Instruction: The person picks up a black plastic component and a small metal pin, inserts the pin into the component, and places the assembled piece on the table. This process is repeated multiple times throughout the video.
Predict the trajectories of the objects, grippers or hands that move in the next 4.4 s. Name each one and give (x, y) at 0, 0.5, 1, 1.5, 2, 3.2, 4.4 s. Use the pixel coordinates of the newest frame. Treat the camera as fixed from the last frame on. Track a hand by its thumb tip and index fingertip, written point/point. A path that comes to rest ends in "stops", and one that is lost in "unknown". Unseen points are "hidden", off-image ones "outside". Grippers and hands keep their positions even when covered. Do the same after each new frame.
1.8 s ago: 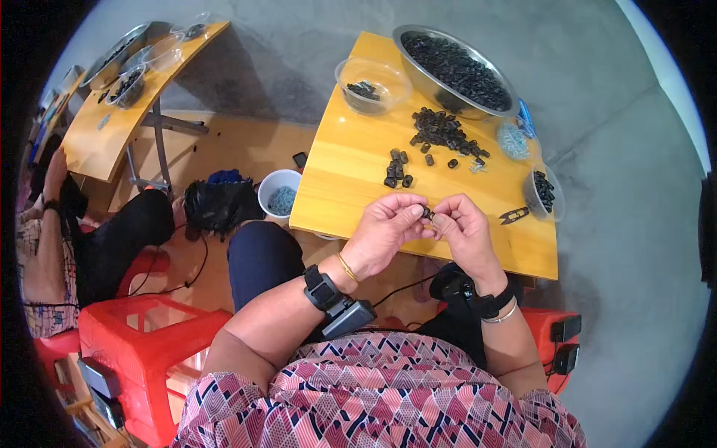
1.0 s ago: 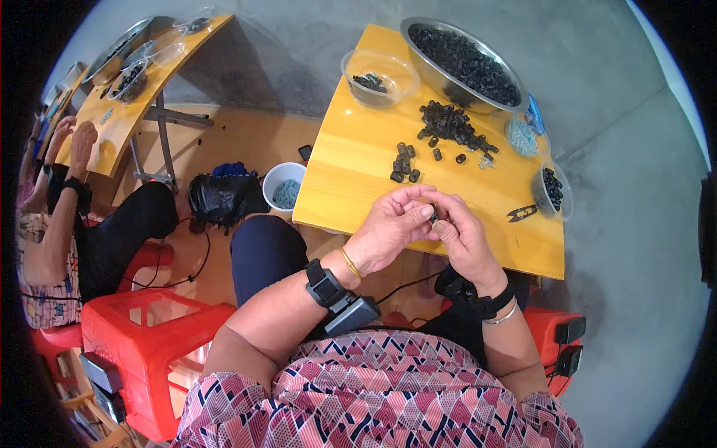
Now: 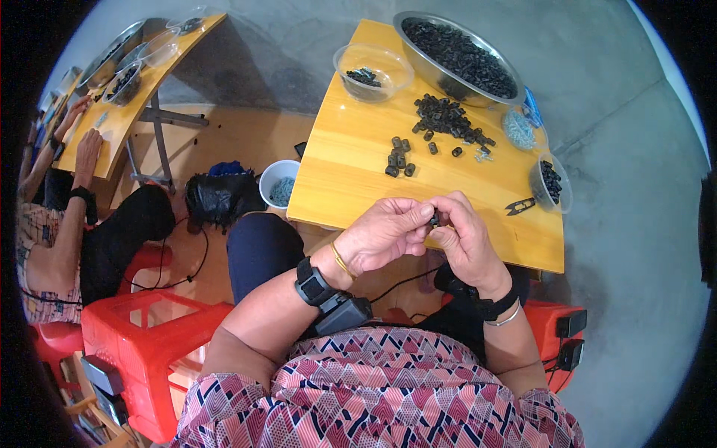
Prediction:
black plastic barrel housing: (434, 218) (435, 219) (437, 220) (440, 221) (436, 210) hidden (453, 218)
left hand: (425, 206)/(435, 216) (426, 208)/(437, 214) (429, 209)/(433, 218) (438, 209)/(438, 216) (431, 215)/(428, 213) (419, 216)/(416, 217) (443, 215)/(444, 218)
right hand: (431, 230)/(432, 204) (428, 228)/(432, 204) (432, 225)/(434, 203) (437, 228)/(443, 203) (434, 222)/(443, 220) (431, 194)/(434, 195) (464, 223)/(457, 213)

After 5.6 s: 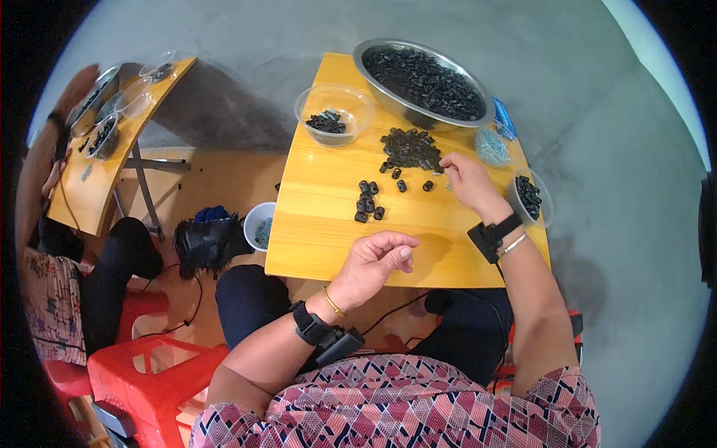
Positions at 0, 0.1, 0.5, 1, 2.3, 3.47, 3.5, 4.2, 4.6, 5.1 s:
black plastic barrel housing: (428, 186) (428, 186) (428, 186) (428, 186) (427, 190) (402, 245) (403, 244) (405, 244) (408, 244) (411, 252)
small metal pin: hidden hidden hidden hidden hidden hidden hidden (439, 216) (420, 243) (419, 249)
left hand: (408, 250)/(415, 246) (407, 250)/(416, 245) (408, 248)/(417, 245) (409, 249)/(419, 245) (410, 248)/(419, 245) (399, 235)/(410, 235) (399, 235)/(410, 236) (407, 245)/(414, 236) (407, 246)/(415, 235) (411, 251)/(417, 244)
right hand: (448, 171)/(445, 165) (446, 166)/(441, 160) (436, 180)/(429, 172) (426, 165)/(423, 160) (431, 194)/(432, 184) (434, 237)/(430, 222) (441, 232)/(438, 216) (446, 221)/(448, 218) (438, 246)/(439, 242) (431, 248)/(432, 241)

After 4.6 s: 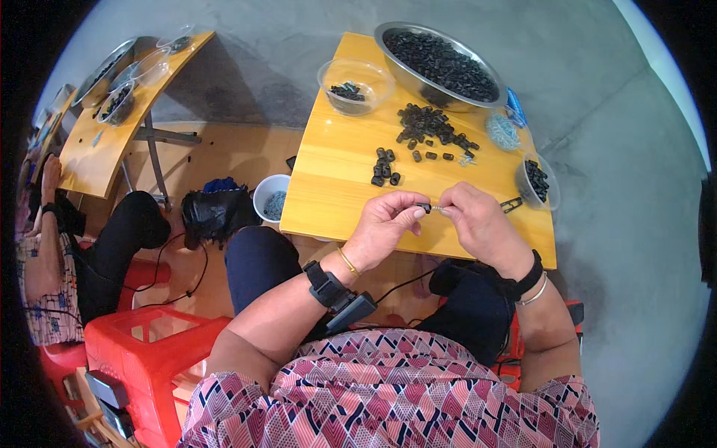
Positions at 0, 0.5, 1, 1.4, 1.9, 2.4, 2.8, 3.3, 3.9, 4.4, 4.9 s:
small metal pin: (435, 207) (434, 214) (426, 209) (423, 204) (426, 207) (430, 210) (426, 207) (415, 198) hidden hidden hidden
small black plastic insert: hidden hidden hidden hidden hidden hidden hidden (437, 138) (438, 206) (431, 211) (423, 219)
right hand: (452, 212)/(453, 207) (445, 213)/(447, 207) (458, 191)/(460, 187) (452, 195)/(450, 187) (435, 208)/(432, 200) (460, 177)/(462, 173) (448, 148)/(448, 145) (438, 142)/(440, 139) (441, 209)/(438, 204) (435, 214)/(435, 207) (426, 220)/(428, 214)

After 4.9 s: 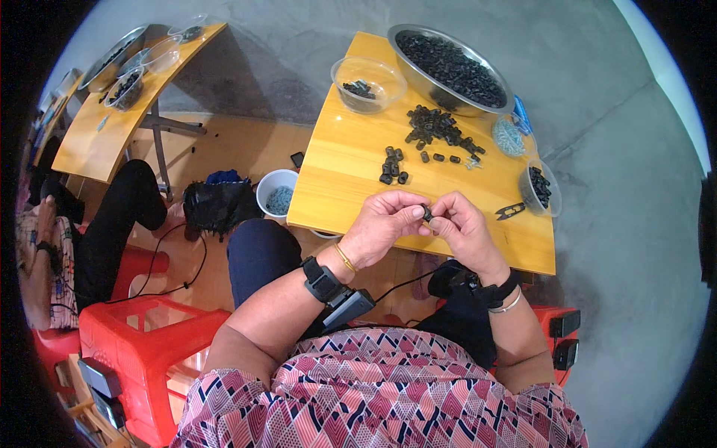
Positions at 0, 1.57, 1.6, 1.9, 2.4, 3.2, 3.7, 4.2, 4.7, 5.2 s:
black plastic barrel housing: (426, 212) (432, 223) (432, 224) (432, 222) (432, 220) (437, 222) (437, 215) (440, 215) (526, 184) hidden
left hand: (418, 208)/(426, 201) (424, 213)/(430, 222) (424, 213)/(430, 223) (422, 211)/(432, 221) (421, 213)/(431, 225) (424, 212)/(430, 224) (424, 207)/(427, 219) (427, 209)/(428, 218) stops
right hand: (432, 219)/(435, 214) (425, 232)/(426, 212) (425, 232)/(426, 212) (431, 231)/(429, 210) (432, 229)/(427, 211) (445, 232)/(433, 212) (460, 218)/(439, 207) (442, 223)/(444, 212) (527, 192)/(529, 185) (454, 158)/(453, 150)

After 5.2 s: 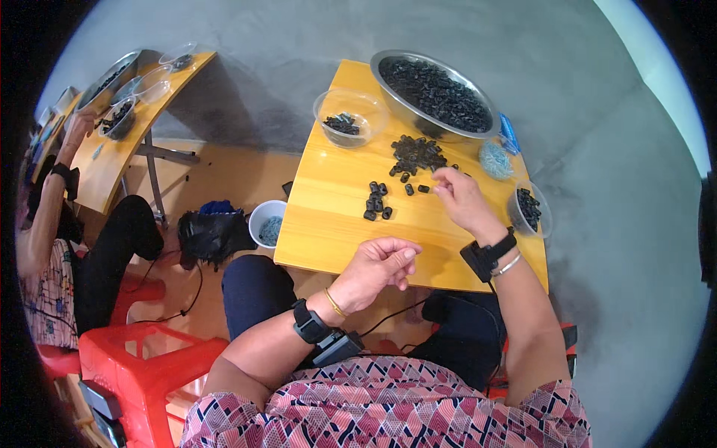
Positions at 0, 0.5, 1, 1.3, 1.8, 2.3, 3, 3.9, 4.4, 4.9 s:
black plastic barrel housing: hidden (414, 175) (403, 243) (408, 247) (409, 247) (403, 246) (408, 251) (412, 248) (409, 244) (407, 240)
small metal pin: hidden hidden hidden hidden hidden hidden hidden hidden (393, 208) (419, 236)
right hand: (440, 188)/(439, 180) (418, 177)/(418, 171) (432, 233)/(424, 222) (475, 195)/(473, 192) (464, 178)/(466, 178) (463, 215)/(462, 207) (405, 200)/(396, 193) (406, 203)/(399, 195) (403, 207)/(399, 201) (432, 235)/(428, 230)

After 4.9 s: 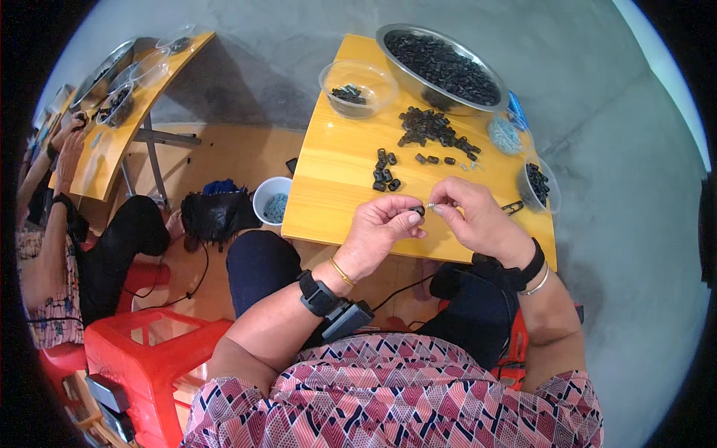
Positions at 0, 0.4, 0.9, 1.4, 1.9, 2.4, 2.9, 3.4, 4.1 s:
small black plastic insert: hidden hidden hidden hidden hidden (436, 191) (424, 207) (429, 208) (423, 223)
right hand: (443, 206)/(439, 200) (438, 215)/(434, 208) (452, 200)/(451, 194) (445, 151)/(446, 149) (432, 145)/(433, 142) (441, 192)/(441, 186) (431, 211)/(426, 202) (432, 209)/(427, 199) (428, 221)/(429, 216)

